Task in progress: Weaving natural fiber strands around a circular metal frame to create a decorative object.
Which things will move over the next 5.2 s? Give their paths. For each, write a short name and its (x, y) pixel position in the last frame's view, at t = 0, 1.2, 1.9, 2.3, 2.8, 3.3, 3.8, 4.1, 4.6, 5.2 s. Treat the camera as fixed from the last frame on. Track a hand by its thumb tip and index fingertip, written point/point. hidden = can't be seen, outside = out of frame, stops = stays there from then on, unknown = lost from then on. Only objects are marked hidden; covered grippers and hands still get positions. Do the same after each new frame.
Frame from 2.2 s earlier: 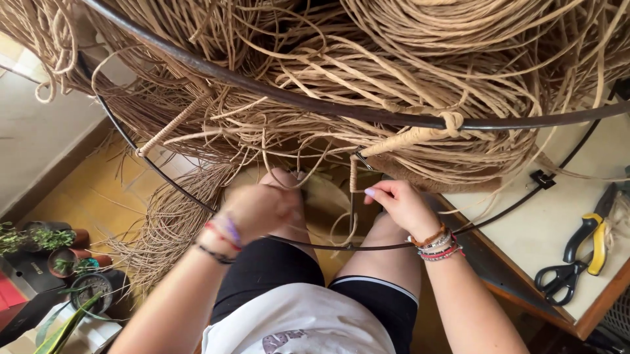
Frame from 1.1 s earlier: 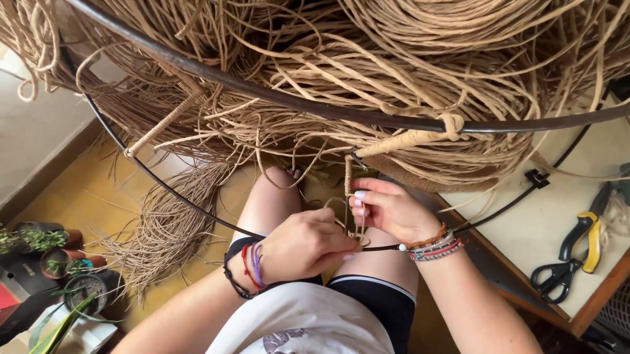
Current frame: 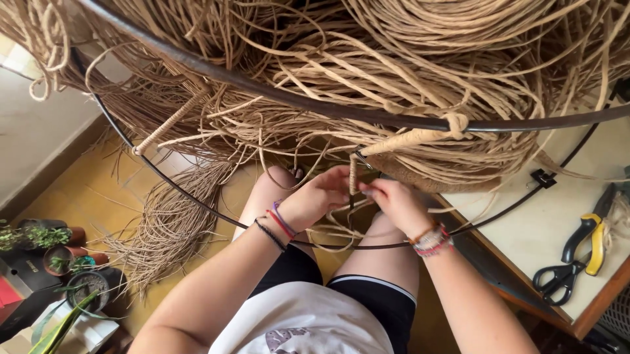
tan fiber cord strand: (345, 228) (340, 228) (352, 241) (350, 234) (349, 227) (350, 223) (347, 225) (350, 232) (344, 232) (354, 241)
left hand: (344, 201)/(360, 170) (302, 218)/(290, 229) (354, 239)/(360, 216) (342, 212)/(350, 175) (350, 208)/(345, 212) (365, 269)/(381, 258) (342, 203)/(336, 186) (357, 223)/(360, 185) (337, 210)/(327, 213) (356, 214)/(353, 208)
right hand: (372, 192)/(367, 193) (364, 203)/(362, 191) (374, 201)/(378, 218) (354, 190)/(365, 203) (360, 199)/(360, 202) (369, 202)/(350, 183) (376, 205)/(372, 206) (366, 197)/(369, 211) (370, 207)/(365, 202) (366, 219)/(358, 209)

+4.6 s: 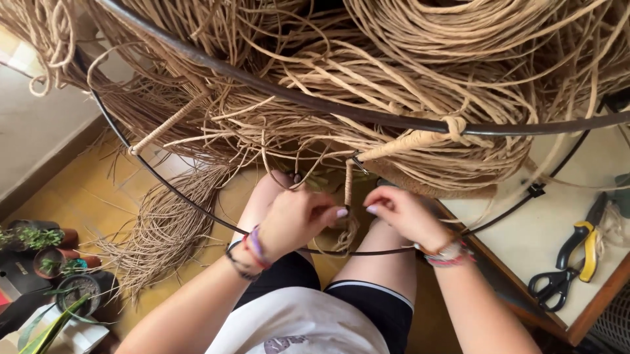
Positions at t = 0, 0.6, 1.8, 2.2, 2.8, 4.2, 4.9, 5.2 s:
tan fiber cord strand: (346, 234) (357, 243) (348, 233) (343, 226) (347, 246) (347, 236) (341, 224) (356, 233)
left hand: (341, 212)/(331, 215) (360, 215)/(357, 210) (349, 223)/(327, 222) (388, 297)/(397, 238) (358, 240)/(359, 205) (341, 214)/(346, 188) (365, 264)/(368, 239) (348, 257)/(354, 253)
right hand: (373, 210)/(368, 205) (369, 222)/(361, 212) (357, 211)/(353, 208) (378, 216)/(362, 200) (370, 205)/(371, 216) (368, 213)/(373, 228) (368, 214)/(364, 231) (377, 216)/(374, 220)

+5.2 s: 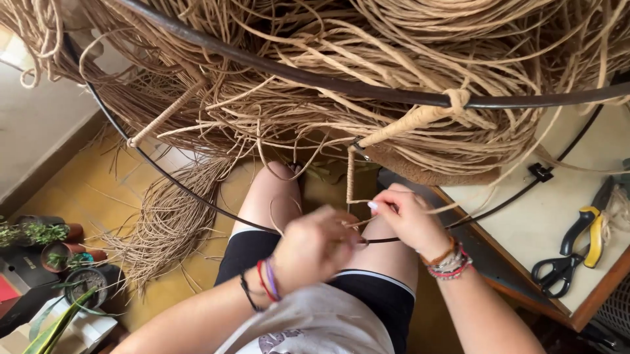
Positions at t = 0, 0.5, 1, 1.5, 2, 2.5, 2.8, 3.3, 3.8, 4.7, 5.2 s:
tan fiber cord strand: (356, 222) (346, 227) (341, 231) (349, 228) (346, 226) (357, 221) (364, 208) (354, 215) (347, 218) (361, 230) (362, 236)
black binder clip: (359, 148) (359, 148) (360, 146) (360, 198) (348, 193) stops
left hand: (348, 246)/(355, 242) (347, 212)/(348, 195) (345, 216)/(345, 199) (342, 217)/(343, 188) (334, 212)/(343, 172) (344, 241)/(335, 234) (358, 233)/(352, 225) (327, 234)/(328, 212) (324, 227)/(336, 214) (355, 235)/(356, 230) (364, 233)/(358, 227)
right hand: (377, 206)/(375, 209) (352, 204)/(355, 205) (361, 157)/(375, 142) (378, 200)/(376, 199) (361, 195)/(359, 191) (392, 220)/(382, 216) (369, 229)/(394, 209) (400, 219)/(401, 193) (343, 245)/(343, 215) (351, 246)/(356, 215) (368, 231)/(368, 207)

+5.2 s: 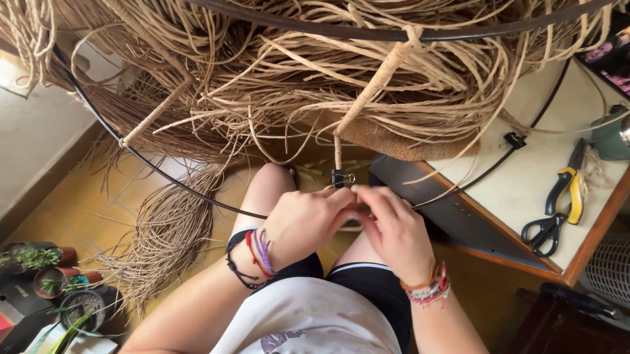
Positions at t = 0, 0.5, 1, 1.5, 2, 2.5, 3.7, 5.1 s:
tan fiber cord strand: (349, 218) (342, 221) (342, 211) (348, 204) (350, 200) (356, 216) (334, 211) (360, 202)
left hand: (351, 214)/(345, 209) (338, 222)/(338, 214) (342, 221)/(326, 216) (331, 207)/(326, 202) (334, 206)/(330, 203) (342, 250)/(337, 228) (324, 226)/(318, 215) (341, 214)/(337, 209)
right hand: (356, 214)/(353, 190) (349, 240)/(347, 202) (355, 232)/(347, 220) (389, 198)/(386, 190) (370, 200)/(374, 171) (383, 193)/(378, 187) (352, 208)/(350, 212) (383, 203)/(378, 191)

